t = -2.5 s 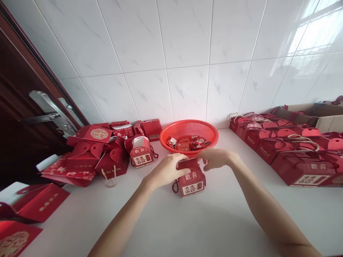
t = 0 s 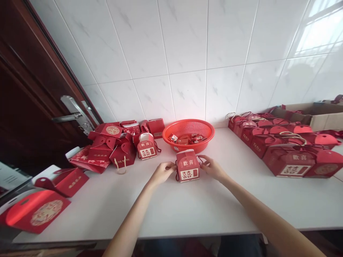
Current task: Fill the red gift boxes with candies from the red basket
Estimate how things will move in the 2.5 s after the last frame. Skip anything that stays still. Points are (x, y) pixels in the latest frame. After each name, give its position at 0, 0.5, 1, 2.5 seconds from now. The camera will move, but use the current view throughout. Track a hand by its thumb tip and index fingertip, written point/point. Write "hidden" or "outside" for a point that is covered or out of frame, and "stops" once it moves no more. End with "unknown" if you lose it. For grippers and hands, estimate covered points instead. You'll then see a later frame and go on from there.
left hand: (178, 167)/(179, 170) (169, 157)/(172, 158) (167, 156)/(172, 150) (191, 164)/(190, 150)
right hand: (200, 164)/(196, 157) (200, 166)/(192, 159) (204, 155)/(205, 159) (186, 149)/(191, 150)

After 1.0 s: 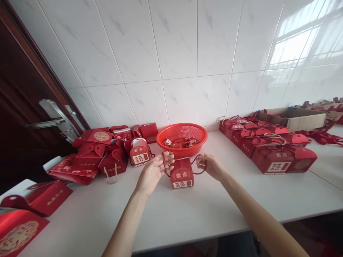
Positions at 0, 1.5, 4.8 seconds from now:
small red gift box with cord handles: (182, 174) (189, 172) hidden
left hand: (164, 160)/(168, 154) (187, 167)/(186, 153) (187, 177)/(191, 178)
right hand: (199, 158)/(200, 162) (182, 152)/(187, 153) unknown

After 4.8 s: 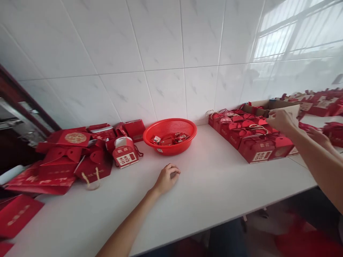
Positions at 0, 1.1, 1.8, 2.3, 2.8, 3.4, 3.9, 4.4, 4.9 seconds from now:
small red gift box with cord handles: (125, 153) (133, 155) (145, 171) (181, 183) (181, 179) stops
red and gold square snack packet: hidden hidden hidden hidden hidden hidden (163, 140) (164, 137) (170, 130)
left hand: (177, 174)/(181, 175) (122, 147)/(124, 146) (130, 156)/(135, 152) (175, 166)/(179, 154) (170, 148)/(173, 147) (171, 151)/(174, 142) (170, 136)/(168, 136) (169, 128)/(169, 133) (172, 126)/(171, 130)

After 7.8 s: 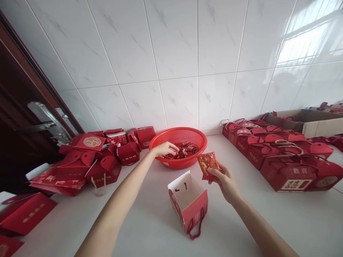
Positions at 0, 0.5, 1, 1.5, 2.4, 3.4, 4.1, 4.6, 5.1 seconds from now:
red and gold square snack packet: (208, 166) (209, 162) (210, 164) (209, 165) (214, 163) (216, 164) (213, 166) stops
small red wrapped candy: (176, 152) (199, 156) hidden hidden hidden hidden hidden hidden hidden
small dark wrapped candy: hidden hidden hidden (175, 153) (198, 156) (203, 164) (200, 166) stops
left hand: (177, 156)/(179, 151) (197, 153)/(199, 149) (183, 147)/(186, 145) (173, 161)/(175, 158) (199, 158)/(199, 151) (177, 161)/(181, 160) (177, 162)/(179, 164) (178, 162)/(180, 165) (184, 144)/(185, 142)

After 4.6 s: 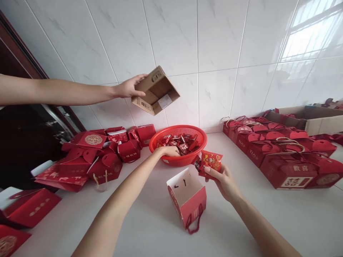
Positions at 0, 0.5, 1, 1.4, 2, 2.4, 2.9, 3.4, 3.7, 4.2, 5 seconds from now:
small red gift box with cord handles: (187, 198) (187, 198) (187, 198) (187, 198) (182, 200) (179, 198) (179, 198) (175, 190) (175, 195) stops
red and gold square snack packet: (211, 164) (211, 162) (213, 163) (212, 163) (170, 177) (163, 181) (169, 171) (168, 183) (164, 190) (160, 189) hidden
small orange-red wrapped candy: hidden (180, 144) (188, 163) (183, 192) (183, 192) (183, 192) (183, 192) hidden hidden hidden hidden
left hand: (178, 159)/(180, 162) (183, 141)/(185, 139) (189, 157)/(190, 151) (186, 177)/(188, 178) (167, 190)/(174, 184) (166, 191)/(171, 183) (165, 188)/(172, 179) (158, 187)/(173, 171) (158, 187)/(173, 175) (159, 187)/(174, 174) (160, 189)/(176, 172)
right hand: (205, 168)/(203, 165) (206, 166)/(204, 164) (209, 165)/(207, 164) (208, 166)/(207, 163) (177, 193)/(175, 175) (170, 195)/(178, 178) (174, 175)/(179, 169) (183, 181)/(178, 177) (173, 185)/(170, 181) (177, 179)/(175, 185) (159, 189)/(179, 193)

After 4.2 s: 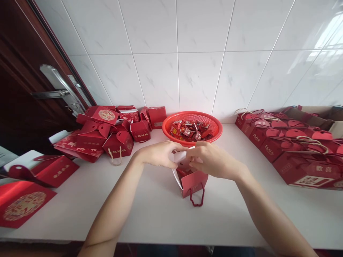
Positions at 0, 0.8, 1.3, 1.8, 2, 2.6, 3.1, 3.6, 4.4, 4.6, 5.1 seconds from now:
left hand: (177, 167)/(191, 157) (178, 169)/(192, 155) (175, 167)/(192, 151) (177, 167)/(192, 154) (177, 168)/(191, 152) (180, 168)/(191, 153) (186, 167)/(196, 154) (191, 165)/(194, 160) (190, 168)/(196, 155) (188, 169)/(195, 153) (185, 173)/(195, 155)
right hand: (195, 162)/(193, 168) (178, 169)/(198, 175) (185, 166)/(194, 175) (191, 178)/(197, 183) (198, 179)/(199, 177) (202, 175)/(205, 170) (195, 176)/(196, 175) (188, 165)/(194, 172) (199, 180)/(193, 167) (203, 167)/(201, 156) (204, 165)/(205, 155)

